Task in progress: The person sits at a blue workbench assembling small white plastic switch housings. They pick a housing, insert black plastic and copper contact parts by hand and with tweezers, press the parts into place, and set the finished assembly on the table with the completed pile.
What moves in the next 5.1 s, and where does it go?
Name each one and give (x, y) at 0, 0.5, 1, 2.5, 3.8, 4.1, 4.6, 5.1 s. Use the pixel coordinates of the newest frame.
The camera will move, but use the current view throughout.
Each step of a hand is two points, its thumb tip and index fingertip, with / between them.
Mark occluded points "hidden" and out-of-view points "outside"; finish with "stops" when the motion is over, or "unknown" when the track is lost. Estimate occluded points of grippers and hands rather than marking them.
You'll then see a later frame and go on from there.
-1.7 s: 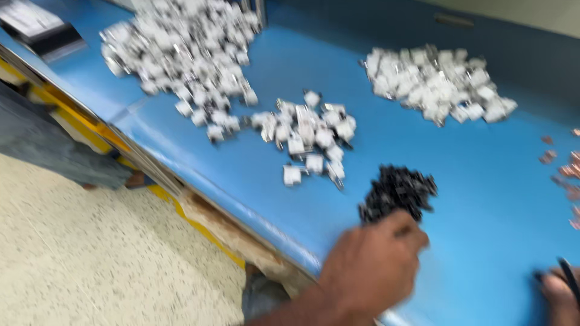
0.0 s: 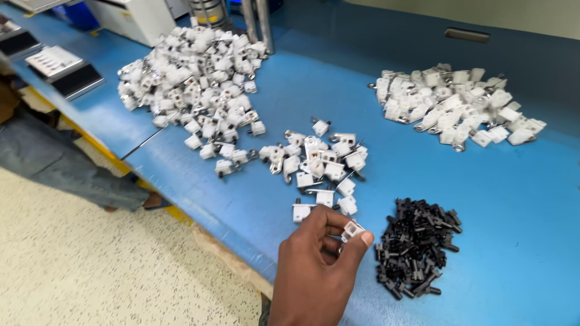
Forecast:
white switch housing with metal tab: (353, 232) (446, 261) (515, 276) (508, 284) (395, 166) stops
small black plastic plunger: hidden outside (531, 262) hidden (389, 158) stops
small black plastic plunger: hidden hidden hidden hidden (487, 235) (504, 246) (544, 274) (572, 302)
left hand: (370, 233)/(356, 229) (468, 276)/(457, 259) (528, 287)/(516, 276) (525, 303)/(514, 280) (491, 245)/(498, 239) (557, 308)/(561, 296) (546, 292)/(532, 253) (565, 319)/(567, 274)

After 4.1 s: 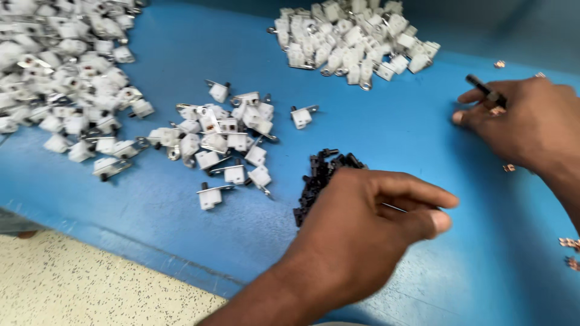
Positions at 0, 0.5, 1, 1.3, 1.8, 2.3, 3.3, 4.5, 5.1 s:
black tweezers: (489, 93) (517, 118) (562, 157) (562, 159) (569, 170) (558, 173) hidden hidden (568, 199)
small black plastic plunger: (406, 175) (434, 195) (454, 219) (456, 204) hidden hidden hidden hidden (446, 201)
small copper contact: hidden hidden (469, 215) (474, 206) hidden hidden (458, 213) hidden (452, 196)
left hand: (447, 223)/(452, 208) (435, 214)/(426, 177) (448, 237)/(451, 192) (454, 235)/(452, 200) (467, 245)/(456, 227) (458, 248)/(444, 237) (441, 234)/(434, 223) (438, 237)/(423, 224) (438, 193)/(443, 179)
right hand: (467, 120)/(477, 109) (484, 135)/(487, 137) (481, 193)/(485, 192) (495, 194)/(490, 194) (483, 203)/(497, 192) (480, 210)/(478, 209) (468, 215)/(469, 202) (477, 211)/(477, 208) (458, 205)/(466, 201)

